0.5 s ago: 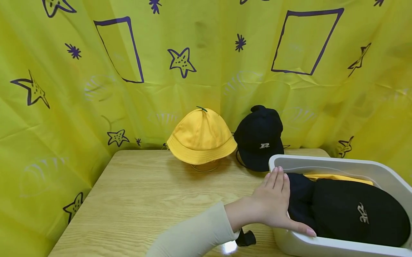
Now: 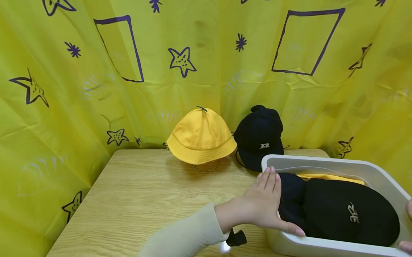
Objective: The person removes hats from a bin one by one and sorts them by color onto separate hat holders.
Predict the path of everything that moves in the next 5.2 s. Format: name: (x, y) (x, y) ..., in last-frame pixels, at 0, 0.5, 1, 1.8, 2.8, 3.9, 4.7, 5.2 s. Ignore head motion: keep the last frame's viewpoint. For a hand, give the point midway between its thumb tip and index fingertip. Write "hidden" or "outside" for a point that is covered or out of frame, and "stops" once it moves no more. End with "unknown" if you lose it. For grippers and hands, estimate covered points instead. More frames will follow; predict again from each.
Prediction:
white plastic bin: (338, 208) (326, 206) (318, 204) (298, 201) (278, 199) (259, 196) (247, 197) (247, 196)
black cap with gold gothic R: (348, 211) (338, 209) (327, 206) (309, 203) (289, 200) (267, 197) (256, 199) (256, 199)
navy cap with white R: (292, 198) (283, 196) (274, 195) (258, 195) (238, 194) (217, 194) (204, 196) (204, 195)
left hand: (295, 203) (285, 202) (274, 201) (256, 200) (235, 199) (208, 197) (196, 198) (196, 198)

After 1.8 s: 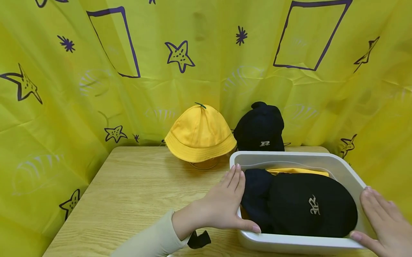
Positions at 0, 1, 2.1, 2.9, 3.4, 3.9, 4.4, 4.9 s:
white plastic bin: (299, 202) (278, 199) (259, 196) (247, 198) stops
black cap with gold gothic R: (310, 204) (290, 201) (267, 198) (256, 199) stops
navy cap with white R: (257, 195) (237, 194) (215, 194) (202, 196) stops
left hand: (256, 200) (234, 199) (207, 197) (194, 199) (194, 198) unknown
right hand: (358, 208) (334, 205) (316, 207) (298, 209) (291, 196) (274, 182) (247, 169) (231, 175)

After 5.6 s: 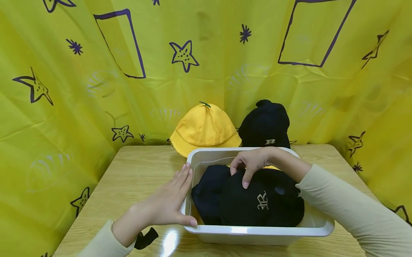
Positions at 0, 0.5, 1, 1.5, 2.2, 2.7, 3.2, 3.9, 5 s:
black cap with gold gothic R: (261, 198) (261, 196) (260, 188) (248, 161) (248, 144) (247, 140) (241, 141) (250, 123) (262, 89)
left hand: (199, 196) (199, 195) (199, 195) (197, 187) (238, 182) (237, 165) (223, 159) (222, 144) (249, 107)
right hand: (243, 185) (250, 178) (260, 161) (263, 134) (269, 115) (273, 114) (274, 125) (286, 129) (301, 104)

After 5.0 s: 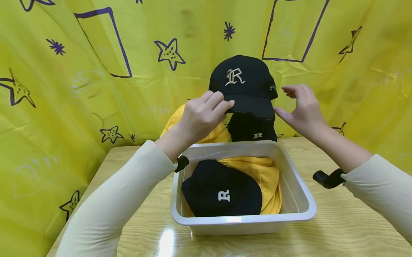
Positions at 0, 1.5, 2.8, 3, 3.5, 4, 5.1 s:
black cap with gold gothic R: (243, 86) (260, 76) (255, 115) stops
left hand: (232, 104) (256, 99) (251, 138) (250, 140) (238, 133) (214, 141) (191, 190)
right hand: (283, 99) (289, 96) (280, 139) (281, 139) (279, 141) (275, 136) (230, 142)

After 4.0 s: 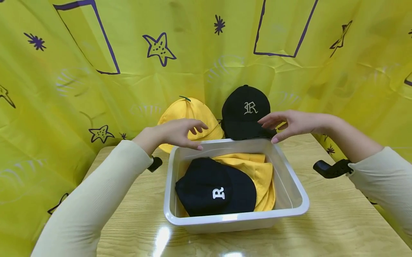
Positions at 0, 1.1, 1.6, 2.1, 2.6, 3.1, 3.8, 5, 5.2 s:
navy cap with white R: (216, 188) (216, 188) (216, 188) (216, 188) (215, 189) (219, 189) (216, 177) (215, 133) (216, 132)
left hand: (207, 139) (184, 190) (180, 199) (180, 200) (180, 199) (181, 199) (180, 197) (207, 165) (200, 161)
right hand: (269, 133) (224, 140) (204, 156) (195, 170) (200, 181) (210, 179) (221, 160) (236, 117) (237, 117)

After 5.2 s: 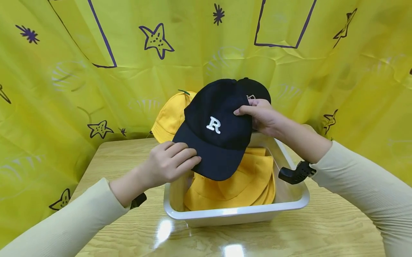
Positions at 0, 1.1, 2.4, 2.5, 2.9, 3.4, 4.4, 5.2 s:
navy cap with white R: (216, 127) (217, 120) (238, 88) (241, 79) (251, 52) (249, 64) (250, 100) (251, 102)
left hand: (199, 157) (193, 142) (216, 104) (219, 96) (238, 75) (240, 86) (244, 125) (244, 132)
right hand: (237, 112) (268, 107) (264, 101) (269, 94) (277, 73) (273, 85) (271, 120) (274, 130)

